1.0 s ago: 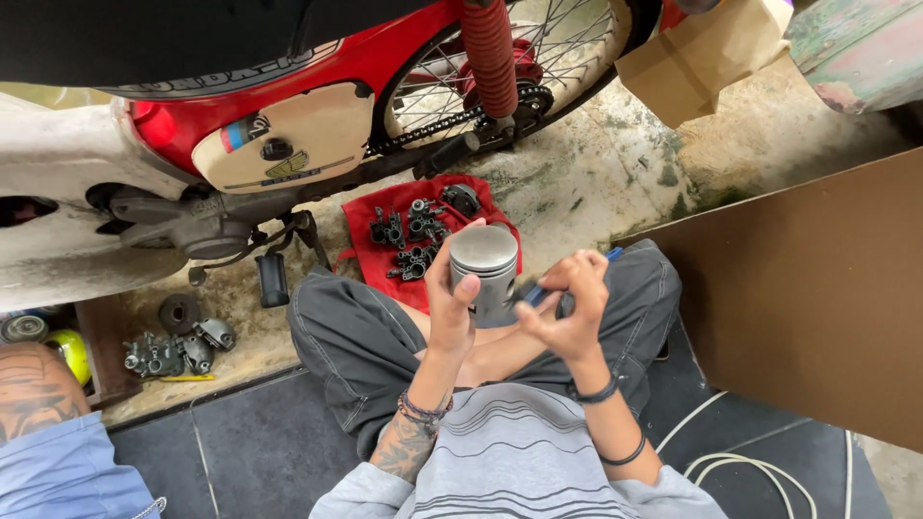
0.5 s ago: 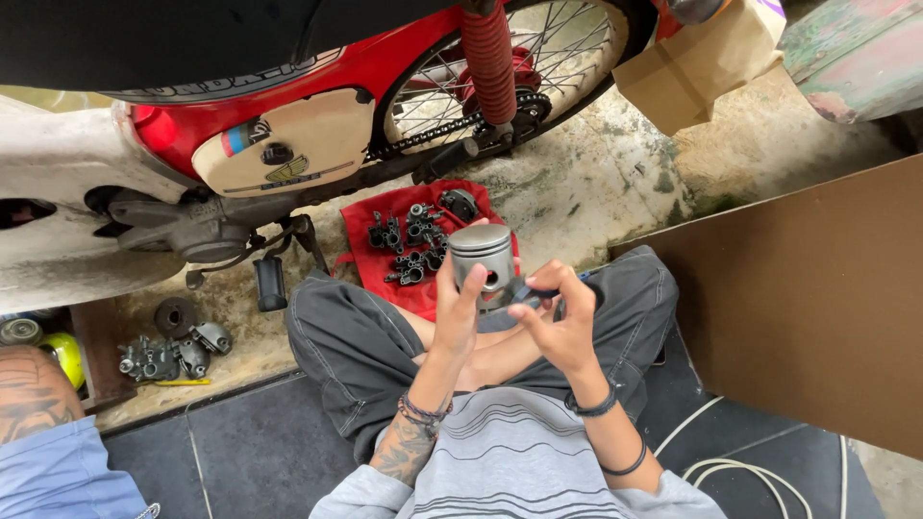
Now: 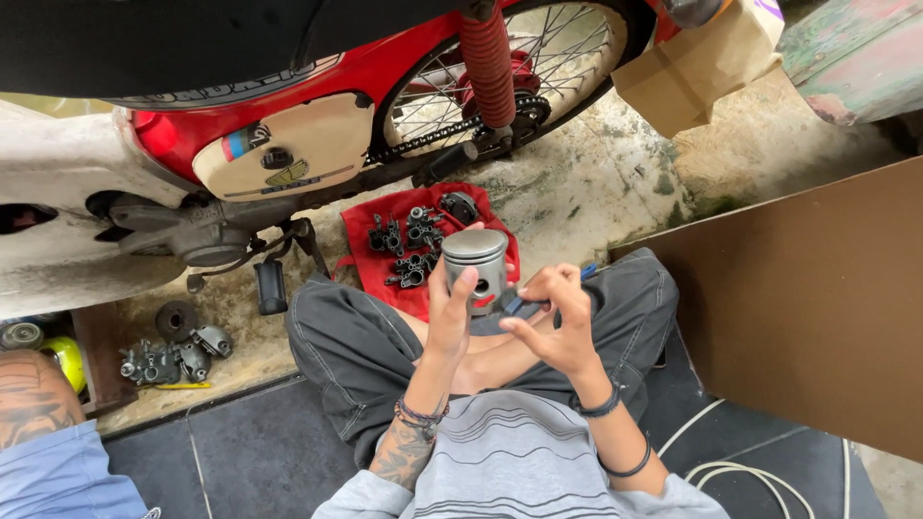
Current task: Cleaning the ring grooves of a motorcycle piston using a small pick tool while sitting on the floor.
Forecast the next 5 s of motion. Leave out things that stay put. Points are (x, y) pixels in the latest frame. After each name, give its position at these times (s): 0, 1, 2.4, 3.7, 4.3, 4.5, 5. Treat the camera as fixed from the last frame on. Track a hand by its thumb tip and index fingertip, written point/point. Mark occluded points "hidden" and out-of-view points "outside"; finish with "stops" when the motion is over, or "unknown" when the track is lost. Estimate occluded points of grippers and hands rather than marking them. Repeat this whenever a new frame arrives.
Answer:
silver metal piston: (476, 267) (501, 284) (490, 281) (493, 290) (501, 301) (502, 296) (501, 278)
small blue-handled cleaning brush: (549, 288) (569, 276) (560, 282) (575, 285) (585, 299) (581, 298) (583, 280)
left hand: (483, 267)/(482, 228) (492, 273)/(489, 249) (499, 264)/(495, 242) (500, 299)/(502, 249) (474, 283)/(506, 257) (482, 284)/(501, 251) (501, 282)/(498, 234)
right hand: (496, 323)/(519, 298) (517, 303)/(535, 283) (529, 315)/(537, 289) (525, 325)/(542, 296) (538, 330)/(553, 305) (525, 337)/(545, 309) (528, 310)/(550, 285)

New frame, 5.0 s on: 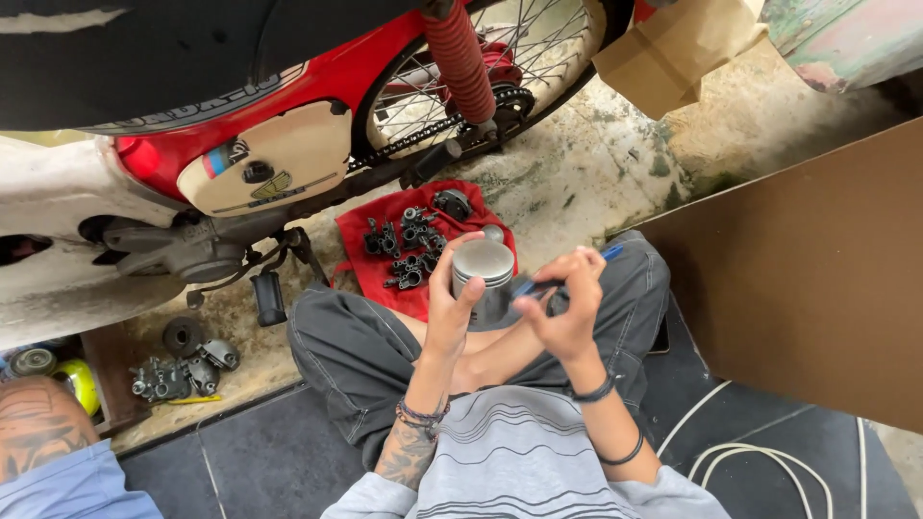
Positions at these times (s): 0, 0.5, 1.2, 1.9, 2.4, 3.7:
silver metal piston: (483, 277) (478, 278) (470, 278) (454, 265) (454, 270) (478, 294)
small blue-handled cleaning brush: (567, 272) (563, 262) (557, 263) (535, 275) (537, 278) (547, 267)
left hand: (481, 281)/(478, 232) (491, 291)/(474, 238) (480, 286)/(464, 238) (465, 272)/(438, 232) (466, 285)/(439, 238) (474, 279)/(479, 251)
right hand: (513, 306)/(535, 280) (516, 293)/(537, 272) (508, 295)/(531, 270) (478, 316)/(504, 295) (481, 319)/(506, 297) (521, 288)/(527, 271)

